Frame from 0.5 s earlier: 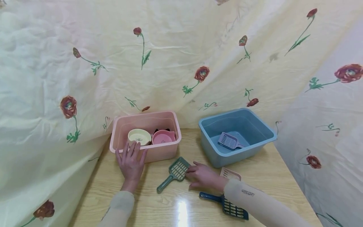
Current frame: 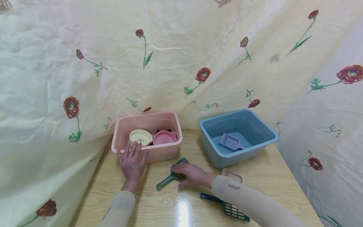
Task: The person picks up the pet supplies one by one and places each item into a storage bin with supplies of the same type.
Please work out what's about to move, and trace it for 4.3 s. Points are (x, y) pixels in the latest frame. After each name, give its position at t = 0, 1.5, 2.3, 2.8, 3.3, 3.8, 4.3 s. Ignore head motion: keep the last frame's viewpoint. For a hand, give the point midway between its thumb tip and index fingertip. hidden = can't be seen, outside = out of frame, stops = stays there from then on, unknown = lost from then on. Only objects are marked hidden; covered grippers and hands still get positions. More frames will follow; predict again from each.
green litter scoop: (175, 175) (175, 173) (178, 175) (178, 174) (178, 177) (184, 168) (194, 151)
right hand: (180, 179) (174, 181) (181, 180) (180, 181) (181, 181) (182, 173) (192, 154)

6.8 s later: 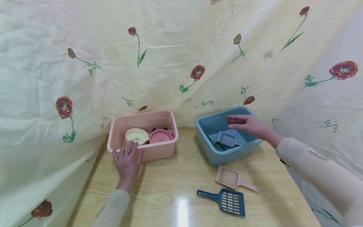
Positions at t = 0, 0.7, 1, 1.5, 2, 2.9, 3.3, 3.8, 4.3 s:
right hand: (235, 122) (251, 160) (252, 172) (254, 180) (252, 186) (251, 186) (250, 186) (249, 185) (248, 182)

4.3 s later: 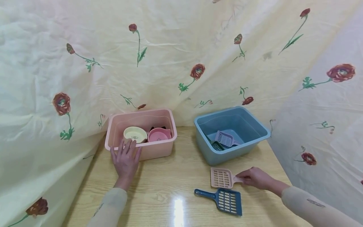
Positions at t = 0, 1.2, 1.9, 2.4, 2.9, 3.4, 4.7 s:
pink litter scoop: (228, 178) (226, 177) (224, 175) (221, 173) (217, 173) stops
right hand: (245, 181) (250, 183) (246, 180) (241, 177) (225, 182) (211, 189) (208, 197)

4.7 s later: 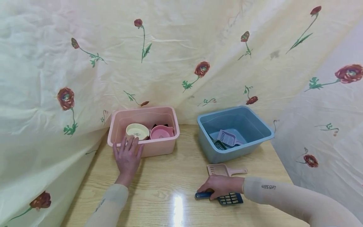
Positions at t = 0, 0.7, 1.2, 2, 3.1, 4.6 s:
dark blue litter scoop: (223, 197) (212, 197) (201, 191) (190, 160) (214, 119) hidden
right hand: (209, 196) (201, 195) (195, 192) (190, 161) (223, 108) (241, 127)

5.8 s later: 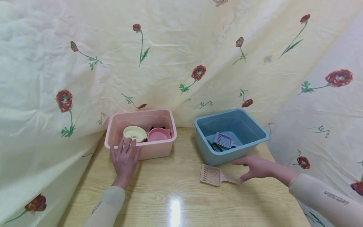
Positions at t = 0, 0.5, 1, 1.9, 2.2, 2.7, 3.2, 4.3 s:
pink litter scoop: (217, 177) (217, 177) (213, 177) (210, 186) (209, 186) (208, 186) (206, 190) (191, 163)
right hand: (240, 173) (237, 181) (231, 183) (224, 180) (225, 181) (220, 180) (218, 182) (205, 160)

